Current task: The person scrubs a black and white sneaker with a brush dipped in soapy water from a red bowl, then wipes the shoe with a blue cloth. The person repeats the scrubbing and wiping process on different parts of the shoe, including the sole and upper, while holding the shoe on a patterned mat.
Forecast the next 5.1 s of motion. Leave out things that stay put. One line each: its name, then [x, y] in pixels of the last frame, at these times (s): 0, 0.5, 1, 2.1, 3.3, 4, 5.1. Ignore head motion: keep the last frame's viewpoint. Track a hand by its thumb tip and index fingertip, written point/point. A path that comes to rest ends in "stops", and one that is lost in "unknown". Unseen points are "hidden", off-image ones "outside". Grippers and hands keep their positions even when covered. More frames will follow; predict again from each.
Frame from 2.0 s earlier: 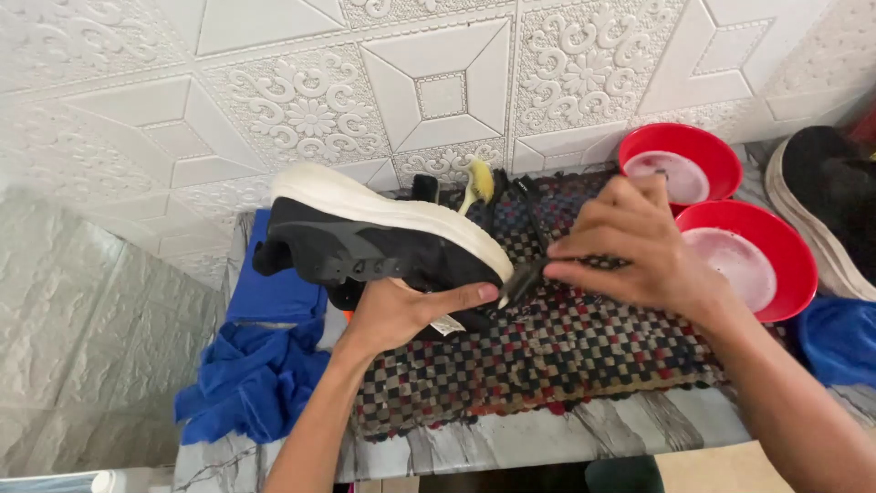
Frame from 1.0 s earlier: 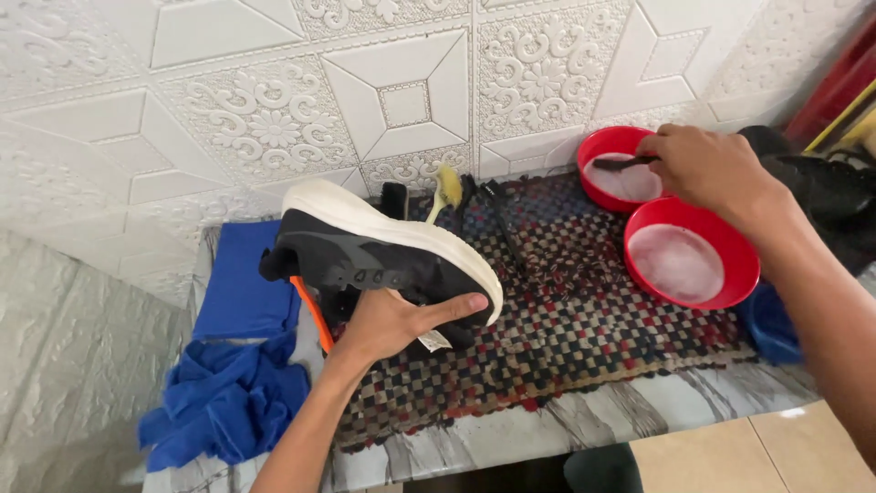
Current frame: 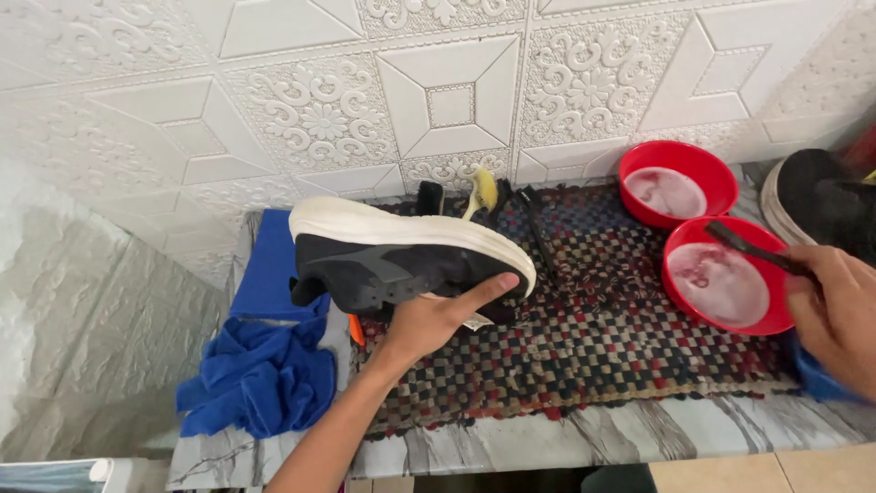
black sneaker with white sole: [408, 263] [423, 258] [420, 259] [416, 253] [407, 250] [400, 251] [427, 262]
black scrubbing brush: [766, 255] [567, 273] [544, 300] [542, 281] [569, 272] [557, 324] [562, 330]
left hand: [506, 285]/[485, 305] [499, 331]/[488, 299] [484, 344]/[492, 281] [483, 337]/[484, 275] [485, 309]/[485, 269] [474, 314]/[469, 255] [498, 343]/[508, 285]
right hand: [796, 283]/[789, 255] [540, 315]/[545, 285] [515, 332]/[530, 296] [512, 319]/[528, 286] [527, 299]/[563, 273] [511, 351]/[547, 327] [521, 373]/[559, 336]

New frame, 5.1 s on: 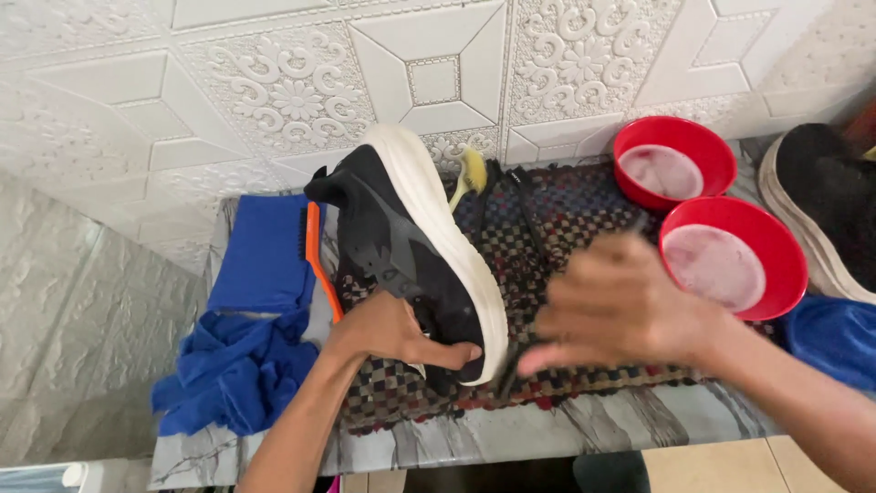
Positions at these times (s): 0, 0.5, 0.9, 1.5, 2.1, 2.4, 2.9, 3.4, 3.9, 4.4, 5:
black sneaker with white sole: [411, 255] [400, 249] [416, 257] [423, 265] [367, 237] [359, 227] [363, 228] [379, 240] [355, 238] [344, 223] [354, 225]
black scrubbing brush: [554, 326] [549, 280] [578, 224] [569, 205] [554, 173] [551, 213] [540, 211] stops
crumpled blue cloth: [835, 337] [835, 337] [835, 337] [835, 337] [835, 337] [835, 337] [835, 337] [640, 293] [460, 253] [448, 235] [434, 214]
left hand: [486, 341]/[498, 276] [481, 353]/[478, 286] [474, 365]/[475, 263] [475, 374]/[485, 279] [440, 307]/[444, 265] [434, 280]/[436, 254] [445, 267]/[425, 225] [462, 277]/[446, 237] [467, 274]/[459, 256] [450, 278]/[446, 267] [446, 287]/[436, 234]
right hand: [511, 371]/[551, 330] [513, 316]/[549, 292] [523, 250]/[559, 225] [520, 237]/[549, 204] [572, 187]/[576, 175] [550, 204]/[567, 202] [849, 332]/outside unknown

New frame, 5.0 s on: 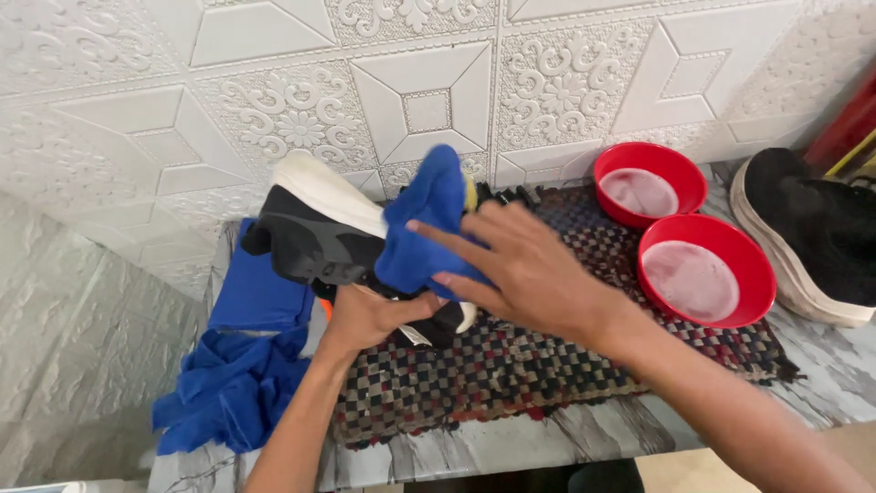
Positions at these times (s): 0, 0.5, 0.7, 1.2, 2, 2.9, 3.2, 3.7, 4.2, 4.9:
black sneaker with white sole: [353, 244] [319, 238] [343, 244] [322, 235] [350, 250] [346, 233] [342, 241] [338, 229] [362, 251] [326, 241]
crumpled blue cloth: [427, 230] [509, 313] [532, 211] [432, 289] [452, 270] [442, 289] [542, 257] [433, 312] [398, 245] [461, 248]
left hand: [440, 301]/[430, 252] [408, 272]/[400, 238] [416, 286]/[412, 254] [418, 269]/[403, 242] [443, 301]/[442, 272] [433, 300]/[425, 252] [415, 306]/[391, 242] [415, 313]/[412, 273] [435, 323]/[437, 267] [356, 236]/[332, 220]
right hand: [445, 277]/[430, 225] [539, 300]/[537, 309] [558, 221]/[560, 251] [466, 330]/[454, 307] [455, 274]/[470, 288] [471, 346]/[450, 300] [575, 237]/[561, 256] [465, 339]/[463, 332] [430, 292]/[417, 257] [481, 279]/[471, 272]

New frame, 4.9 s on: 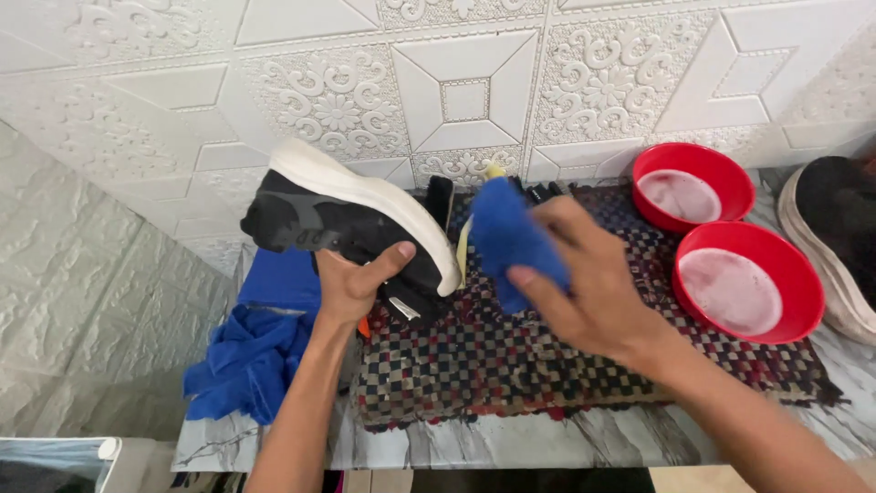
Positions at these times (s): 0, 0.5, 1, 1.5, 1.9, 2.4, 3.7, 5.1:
black sneaker with white sole: [359, 226] [391, 229] [458, 243] [470, 265] [475, 242] [426, 195] [410, 191] [372, 188]
black scrubbing brush: [558, 192] [558, 192] [558, 192] [558, 192] [558, 192] [558, 192] [577, 200] [762, 249]
crumpled blue cloth: [515, 244] [533, 246] [557, 260] [591, 276] [521, 313] [774, 351] [849, 320] [849, 320]
left hand: [389, 222]/[365, 205] [390, 222]/[390, 223] [376, 207]/[467, 203] [424, 211]/[463, 240] [461, 166]/[444, 230] [403, 151]/[406, 181] [455, 193]/[426, 196] [402, 172]/[393, 189]
right hand: [518, 276]/[506, 267] [559, 234]/[546, 269] [535, 240]/[526, 221] [566, 223]/[543, 248] [523, 268]/[496, 278] [797, 330]/[759, 348] [576, 230]/[585, 221] [802, 285]/[789, 272]

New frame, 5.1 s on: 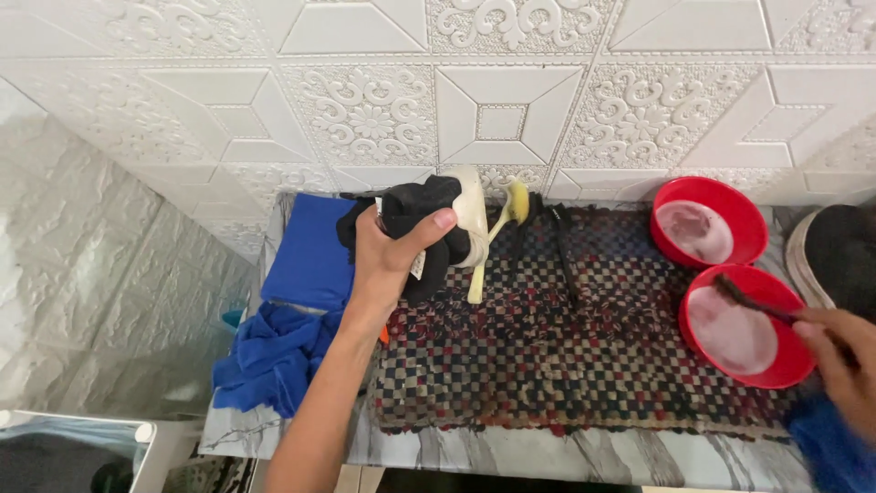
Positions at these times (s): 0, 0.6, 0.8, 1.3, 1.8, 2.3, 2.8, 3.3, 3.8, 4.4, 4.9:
black sneaker with white sole: [418, 226] [412, 230] [417, 236] [416, 238] [427, 240] [428, 243] [435, 244] [445, 242] [439, 242] [435, 237] [435, 232]
black scrubbing brush: [773, 311] [753, 297] [646, 290] [564, 239] [575, 231] [577, 224] [591, 226] [592, 265] [589, 285] [727, 167] [765, 238]
left hand: [448, 215]/[436, 227] [455, 216]/[406, 248] [464, 224]/[407, 255] [474, 230]/[410, 259] [485, 234]/[459, 251] [486, 239]/[464, 252] [487, 257]/[471, 256] [483, 272]/[463, 253] [491, 273]/[473, 247] [487, 262]/[462, 242] [470, 245]/[459, 221]
right hand: [800, 332]/[790, 317] [778, 321]/[763, 297] [665, 285]/[654, 270] [510, 258]/[556, 242] [510, 257]/[570, 233] [513, 250]/[577, 231] [532, 251]/[585, 229] [537, 282]/[598, 253] [535, 288]/[589, 261] [709, 181]/[738, 163] [770, 254]/[759, 235]

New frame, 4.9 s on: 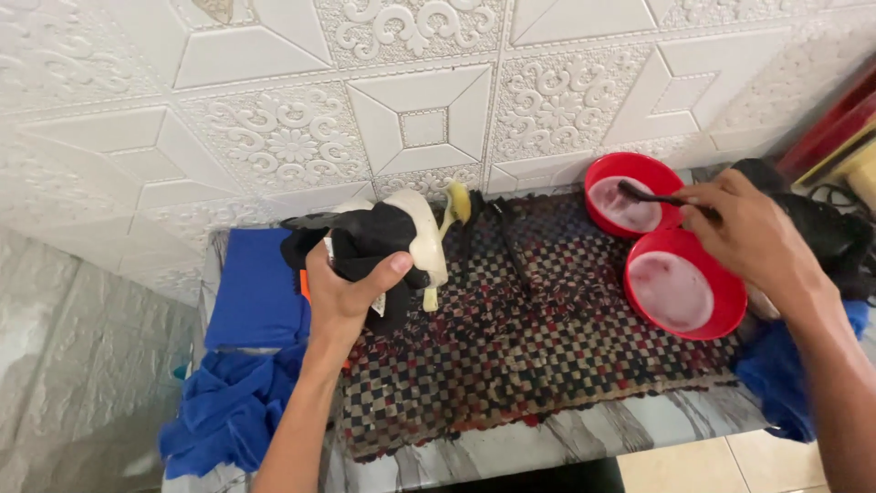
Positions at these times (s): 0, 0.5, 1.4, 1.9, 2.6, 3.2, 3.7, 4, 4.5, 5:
black sneaker with white sole: [370, 246] [374, 249] [370, 259] [360, 257] [347, 250] stops
black scrubbing brush: [677, 201] [717, 282] [535, 225] [526, 230] [503, 239] [518, 209] [531, 195] [534, 203] stops
left hand: [406, 254]/[394, 231] [407, 250]/[392, 233] [433, 278]/[401, 254] [426, 276]/[396, 247] [415, 271]/[381, 244] [412, 271]/[378, 248] [421, 266]/[377, 264] [423, 268]/[389, 251] [421, 265]/[362, 272] [415, 261]/[384, 244]
right hand: [691, 213]/[680, 197] [738, 305]/[725, 280] [498, 256]/[513, 247] [484, 260]/[504, 254] [464, 254]/[480, 250] [476, 237]/[491, 227] [480, 223]/[499, 226] [474, 233]/[503, 228] [474, 235]/[496, 227] [473, 219]/[500, 210]

